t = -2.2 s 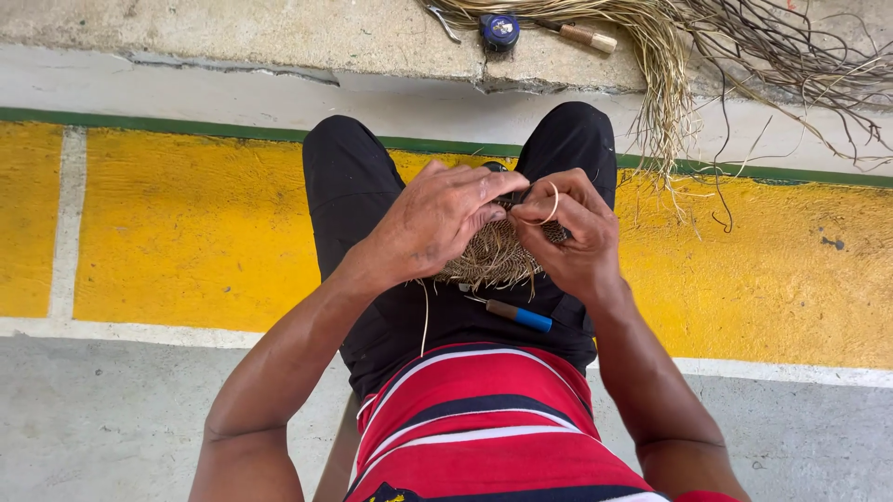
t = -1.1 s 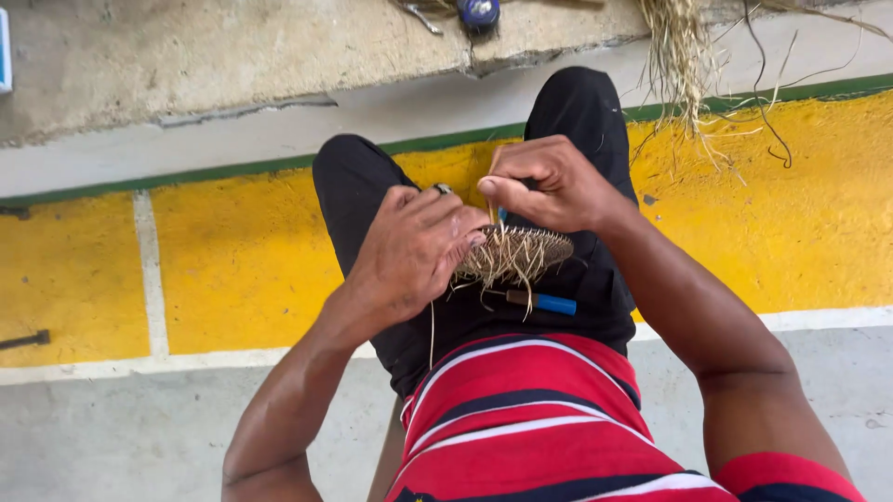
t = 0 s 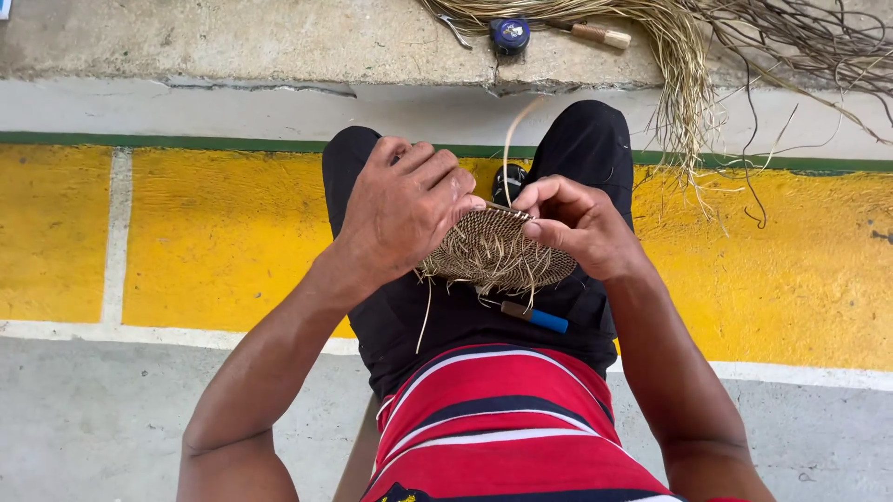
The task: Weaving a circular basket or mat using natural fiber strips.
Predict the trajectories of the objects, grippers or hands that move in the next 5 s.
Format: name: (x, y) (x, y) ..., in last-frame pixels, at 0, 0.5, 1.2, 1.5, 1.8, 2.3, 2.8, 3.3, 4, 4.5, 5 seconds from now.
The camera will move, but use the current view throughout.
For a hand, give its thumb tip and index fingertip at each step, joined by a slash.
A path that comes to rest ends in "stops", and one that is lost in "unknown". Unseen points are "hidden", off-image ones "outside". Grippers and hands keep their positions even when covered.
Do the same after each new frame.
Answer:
round woven fiber mat: (491, 245) (497, 251) (471, 265) (471, 261) (466, 277) (489, 232) (493, 229) (490, 231) (489, 236) (485, 237) (485, 245)
thin pale fiber strip: (509, 139) (513, 141) (461, 246) (466, 217) (470, 187) (479, 134) (547, 148) (554, 173) (553, 160) (553, 162) (547, 194)
left hand: (481, 207)/(464, 187) (490, 213)/(466, 193) (487, 239)/(498, 247) (488, 232)/(491, 234) (488, 259)/(496, 268) (499, 186)/(491, 171) (501, 176)/(508, 168) (506, 185)/(518, 165) (505, 198)/(497, 184) (505, 203)/(496, 190) (499, 222)/(490, 209)
right hand: (526, 232)/(522, 208) (522, 233)/(522, 217) (544, 270)/(528, 248) (542, 261)/(521, 236) (550, 279)/(523, 258) (546, 173)/(537, 157) (551, 134)/(549, 146) (553, 233)/(556, 202) (528, 206)/(539, 194) (528, 206)/(538, 195) (516, 224)/(522, 218)

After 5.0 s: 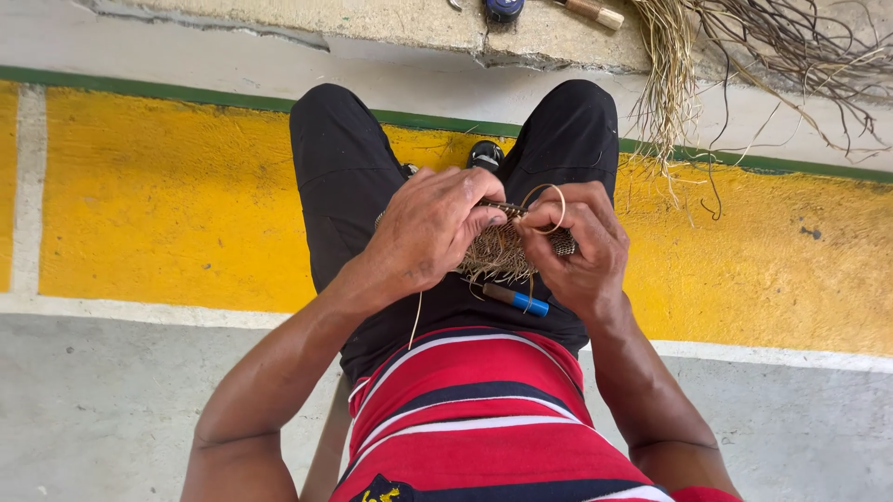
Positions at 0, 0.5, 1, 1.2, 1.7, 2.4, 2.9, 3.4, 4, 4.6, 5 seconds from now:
round woven fiber mat: (486, 241) (490, 258) (492, 256) (499, 250) (502, 251) (490, 245) (489, 246) (488, 247) (490, 257) (488, 268) (488, 272)
thin pale fiber strip: (558, 192) (540, 245) (508, 230) (503, 209) (496, 185) (534, 206) (550, 188) (556, 186) (547, 213) (504, 267) (517, 267)
left hand: (504, 218)/(495, 203) (498, 261)/(490, 230) (497, 257)/(501, 235) (491, 238)/(498, 219) (498, 235)/(509, 217) (495, 212)/(518, 188) (505, 213)/(521, 188) (505, 216)/(523, 188) (498, 231)/(524, 194) (490, 263)/(499, 224) (496, 273)/(496, 251)
right hand: (519, 220)/(529, 216) (531, 227)/(519, 216) (513, 211)/(510, 211) (525, 179)/(516, 192) (502, 113)/(524, 146) (532, 243)/(536, 229) (536, 227)/(548, 219) (537, 221)/(549, 210) (521, 234)/(534, 228) (513, 245)/(504, 238) (512, 251)/(499, 250)

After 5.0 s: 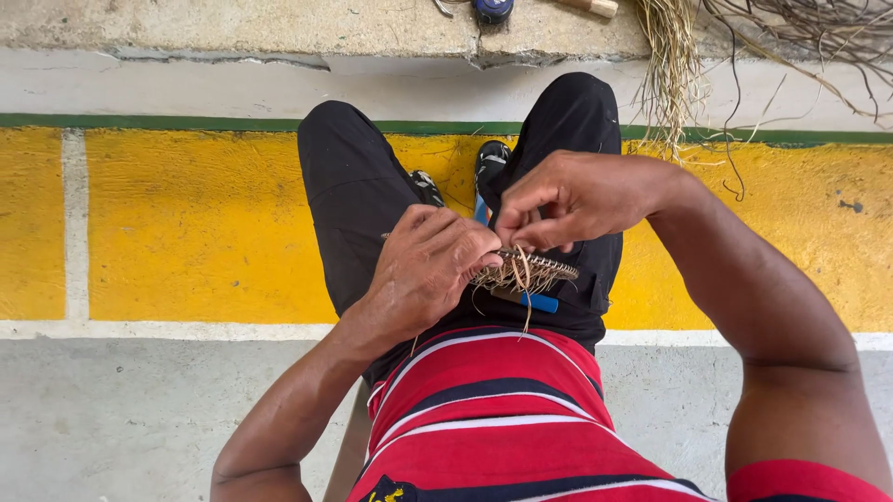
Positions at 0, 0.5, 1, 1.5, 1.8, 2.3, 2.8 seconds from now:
round woven fiber mat: (491, 266) (500, 261) (504, 254) (501, 238) (491, 241) (482, 244) (483, 242)
thin pale fiber strip: (522, 259) (498, 210) (501, 224) (517, 210) (528, 201) (548, 184) (545, 189)
left hand: (500, 266)/(496, 245) (486, 233)/(504, 211) (475, 229)/(510, 215) (486, 202)/(502, 189) (492, 193)/(495, 159) (501, 202)/(519, 178) (508, 212)/(501, 195)
right hand: (514, 244)/(503, 244) (514, 172)/(505, 184) (495, 190)/(496, 205) (455, 106)/(483, 126) (519, 123)/(510, 140) (543, 224)/(545, 212) (527, 222)/(539, 212)

